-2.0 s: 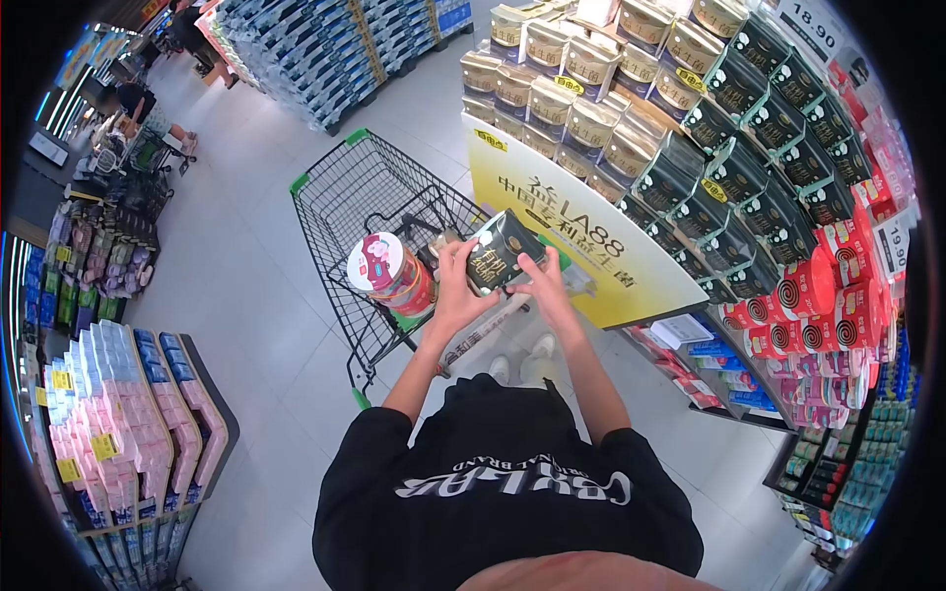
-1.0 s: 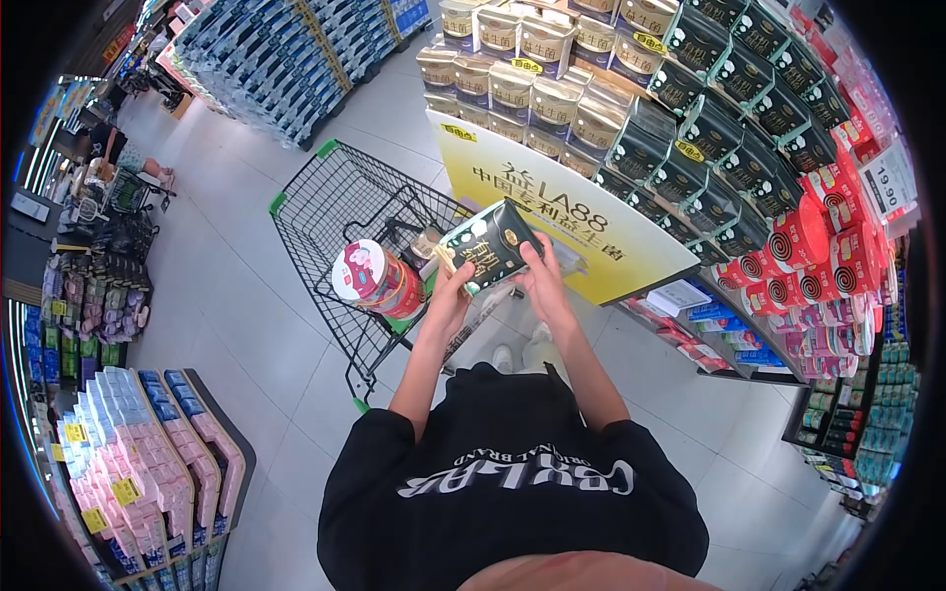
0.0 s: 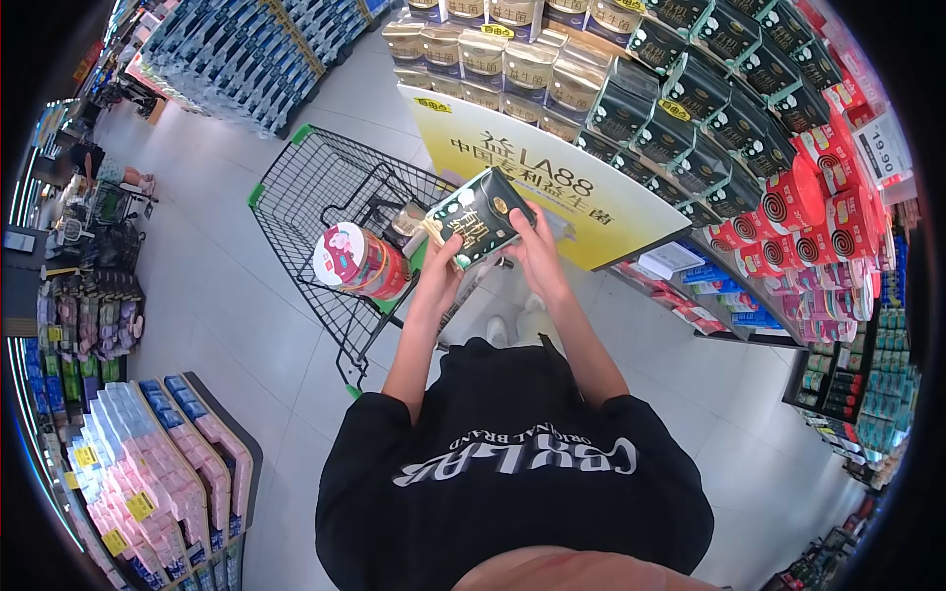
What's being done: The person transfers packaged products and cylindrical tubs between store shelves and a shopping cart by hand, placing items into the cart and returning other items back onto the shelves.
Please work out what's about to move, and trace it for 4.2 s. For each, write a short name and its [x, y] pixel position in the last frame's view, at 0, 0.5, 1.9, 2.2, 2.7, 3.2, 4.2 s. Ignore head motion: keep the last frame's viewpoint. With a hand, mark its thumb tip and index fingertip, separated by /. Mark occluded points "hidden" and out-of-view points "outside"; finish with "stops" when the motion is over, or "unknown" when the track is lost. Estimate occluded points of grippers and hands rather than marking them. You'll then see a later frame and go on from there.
dark green sanitary pad pack: [477, 217] [524, 201] [652, 55] stops
gold sanitary pad pack: [408, 220] [408, 220] [408, 220] [395, 205] [396, 206] [465, 158] [585, 33]
pink tub with white lid: [346, 257] [346, 257] [346, 257] [346, 257] [346, 257] [346, 257] [319, 217]
shopping cart with green trim: [355, 229] [355, 229] [378, 206] [347, 194] [333, 177] [333, 169] [333, 169]
left hand: [456, 233]/[460, 214] [492, 258]/[471, 222] [463, 257]/[452, 252] [405, 209]/[380, 192] [401, 215]/[378, 187] [456, 185]/[453, 132] [297, 219]/[313, 226]
right hand: [517, 211]/[511, 200] [542, 215]/[553, 177] [480, 257]/[471, 246] [463, 247]/[450, 239] [448, 231]/[435, 218] [465, 153]/[474, 122] [529, 46]/[530, 21]

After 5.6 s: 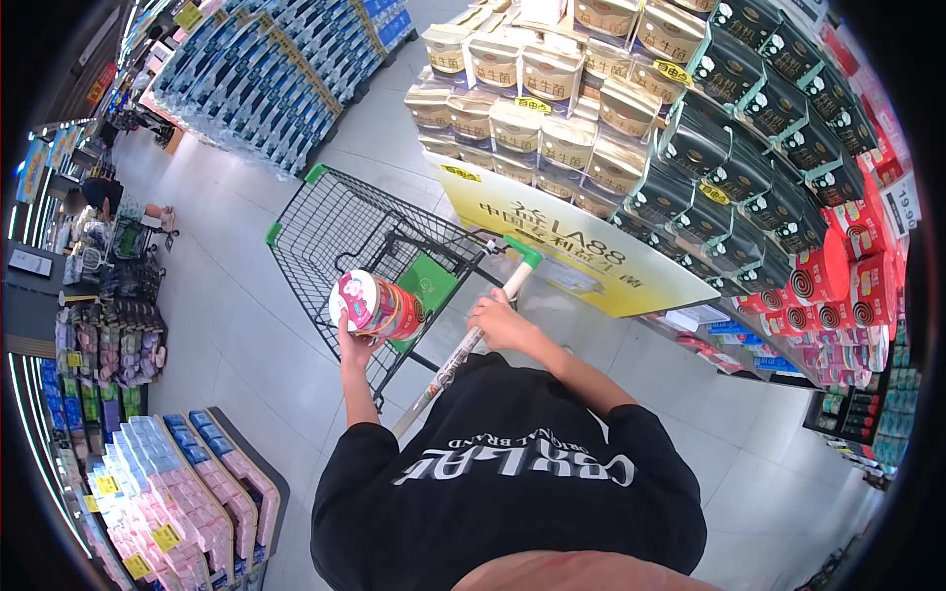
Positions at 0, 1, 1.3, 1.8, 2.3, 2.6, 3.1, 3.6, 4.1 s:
gold sanitary pad pack: [630, 109] [630, 109] [630, 109] [630, 109] [630, 109] [629, 110] [598, 102] [636, 112] [636, 112]
pink tub with white lid: [362, 304] [360, 303] [360, 301] [362, 302] [361, 301] [361, 302] [361, 301] [360, 302] [392, 309]
left hand: [342, 311]/[361, 311] [342, 312]/[360, 310] [343, 311]/[362, 309] [343, 310]/[363, 310] [343, 311]/[361, 310] [343, 312]/[361, 311] [342, 312]/[359, 311] [342, 314]/[357, 311] [360, 319]/[389, 306]
right hand: [490, 333]/[474, 332] [498, 318]/[493, 299] [497, 320]/[500, 296] [491, 321]/[498, 295] [621, 117]/[623, 81] [633, 115]/[630, 77] [571, 82]/[569, 53] [466, 319]/[466, 299] [441, 345]/[419, 278]

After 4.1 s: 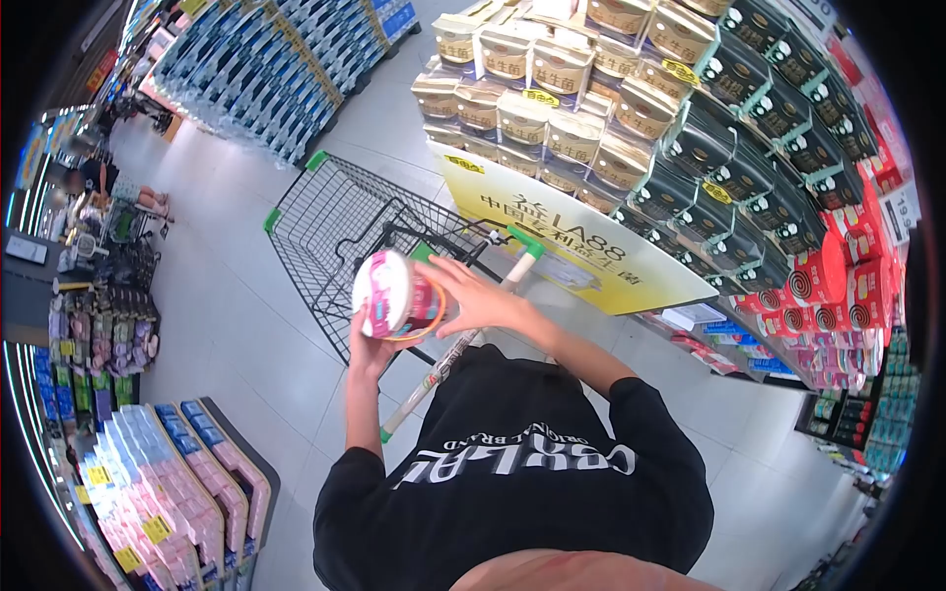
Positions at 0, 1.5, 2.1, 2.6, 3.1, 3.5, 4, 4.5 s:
pink tub with white lid: [395, 295] [565, 324] [709, 412] [769, 436] [862, 419] [872, 369] stops
left hand: [361, 305]/[390, 293] [532, 293]/[546, 277] [722, 380]/[716, 394] [776, 437]/[790, 407] [854, 421]/[869, 392] [867, 388]/[876, 364] [825, 416]/[833, 392] [669, 480]/[655, 473]
right hand: [443, 333]/[424, 264] [624, 316]/[591, 299] [718, 445]/[740, 431] [776, 446]/[766, 444] [856, 423]/[862, 430] [867, 389]/[878, 382] [872, 385]/[887, 381] [807, 421]/[815, 417]

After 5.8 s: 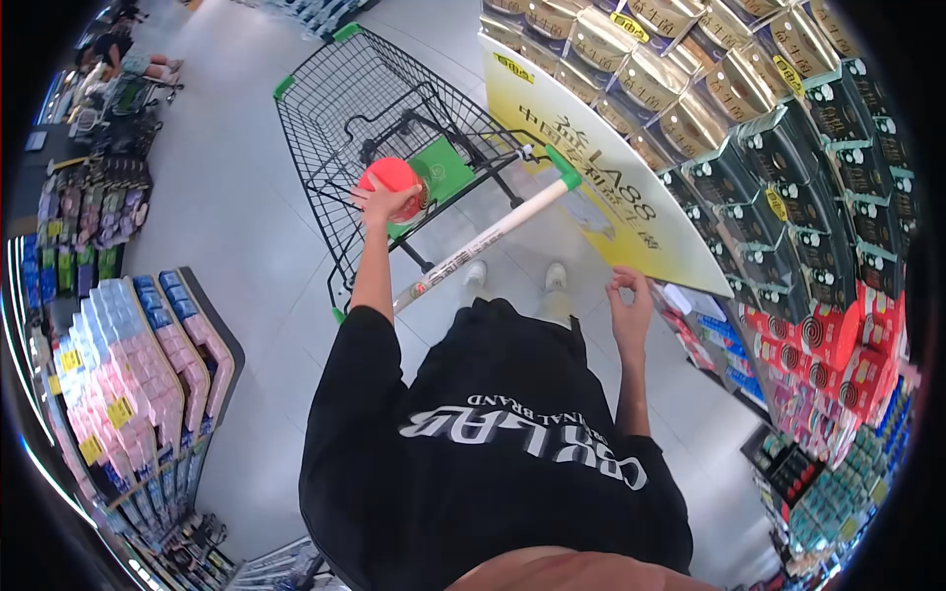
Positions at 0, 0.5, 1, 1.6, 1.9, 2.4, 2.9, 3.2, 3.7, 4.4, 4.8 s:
gold sanitary pad pack: [739, 92] [739, 92] [739, 92] [739, 92] [739, 92] [739, 92] [739, 92] [739, 92] [737, 83] [631, 159] [593, 191]
red mosquito coil tub: [392, 191] [369, 180] [476, 259] [601, 331] [730, 377] [865, 358] [867, 345] stops
left hand: [420, 188]/[366, 169] [339, 180]/[349, 151] [378, 207]/[443, 190] [602, 320]/[601, 275] [704, 405]/[744, 335] [848, 370]/[871, 333] [589, 223]/[585, 195] [441, 225]/[409, 200] [437, 210]/[430, 200] [563, 202]/[551, 130] [599, 227]/[585, 174]
right hand: [612, 288]/[616, 273] [450, 258]/[456, 229] [558, 267]/[503, 248] [593, 375]/[649, 332] [695, 418]/[759, 392] [846, 382]/[864, 392] [641, 403]/[637, 392] [654, 342]/[653, 328] [756, 93]/[776, 63] [648, 175]/[655, 126] [624, 193]/[630, 172]

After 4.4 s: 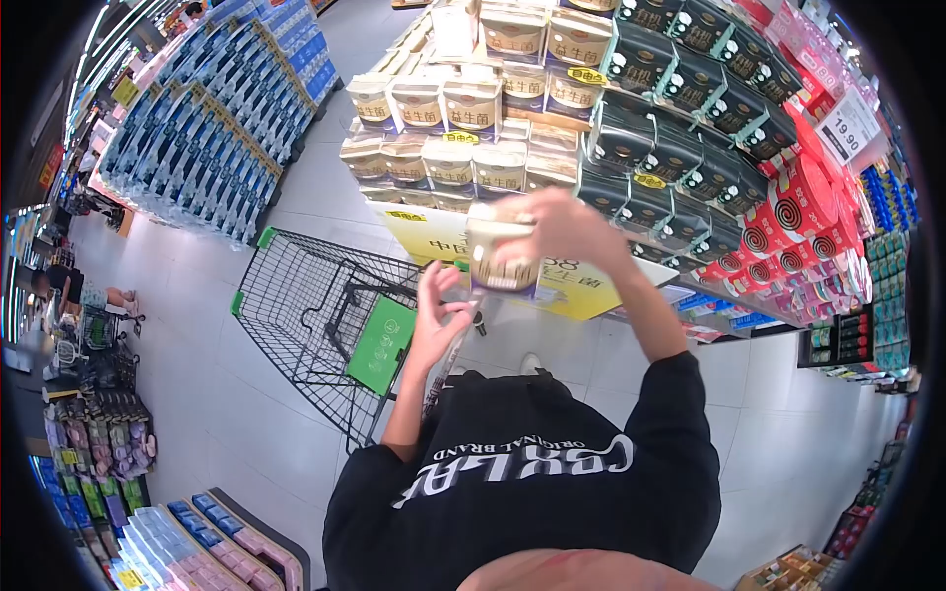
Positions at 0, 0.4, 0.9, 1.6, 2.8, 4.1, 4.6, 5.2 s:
dark green sanitary pad pack: [624, 126] [624, 126] [624, 126] [624, 126] [511, 288] [399, 290] stops
gold sanitary pad pack: [503, 250] [499, 285] [462, 307] [382, 320] [391, 324] stops
shopping cart with green trim: [343, 322] [343, 322] [343, 322] [343, 322] [343, 322] [325, 337] [320, 340] [403, 340]
left hand: [472, 312]/[440, 264] [513, 310]/[485, 278] [473, 330]/[418, 300] [381, 327]/[374, 336] [527, 322]/[506, 283] [392, 345]/[394, 353] [396, 350]/[401, 359] [418, 354]/[426, 364]
right hand: [506, 260]/[495, 221] [511, 277]/[510, 257] [502, 305]/[486, 297] [552, 301]/[551, 280] [512, 288]/[510, 251] [558, 388]/[549, 383] [569, 413]/[564, 410] [651, 454]/[648, 446]

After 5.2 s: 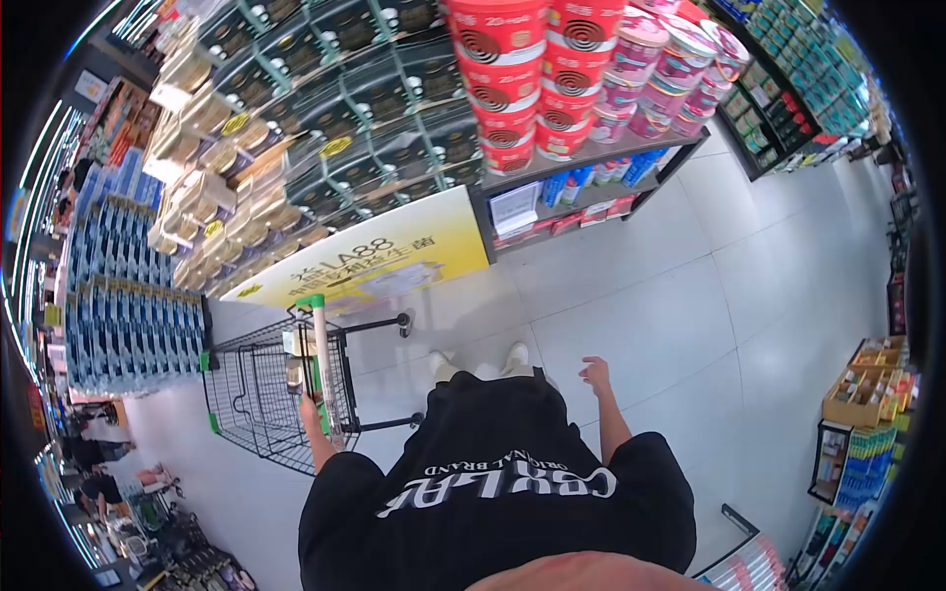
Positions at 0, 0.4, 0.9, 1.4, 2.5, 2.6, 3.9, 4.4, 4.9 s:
red mosquito coil tub: [497, 25] [497, 25] [489, 20] [438, 94] [429, 364] [416, 385] [385, 390] stops
shopping cart with green trim: [275, 387] [305, 285] [305, 285] [305, 285] [305, 285] [305, 285] [306, 368] [362, 368] [451, 380]
left hand: [304, 390]/[319, 393] [387, 231]/[350, 215] [535, 29]/outside [380, 67]/[410, 44] [381, 405]/[396, 377] [374, 425]/[383, 400] [387, 409]/[402, 418] [415, 409]/[423, 417] [534, 329]/[514, 330]
right hand: [586, 367]/[581, 359] [600, 336]/[593, 325] [581, 284]/[568, 271] [577, 65]/[574, 44] [431, 352]/[405, 321] [401, 375]/[382, 350] [413, 373]/[425, 370] [528, 365]/[516, 358] [749, 320]/[748, 319]

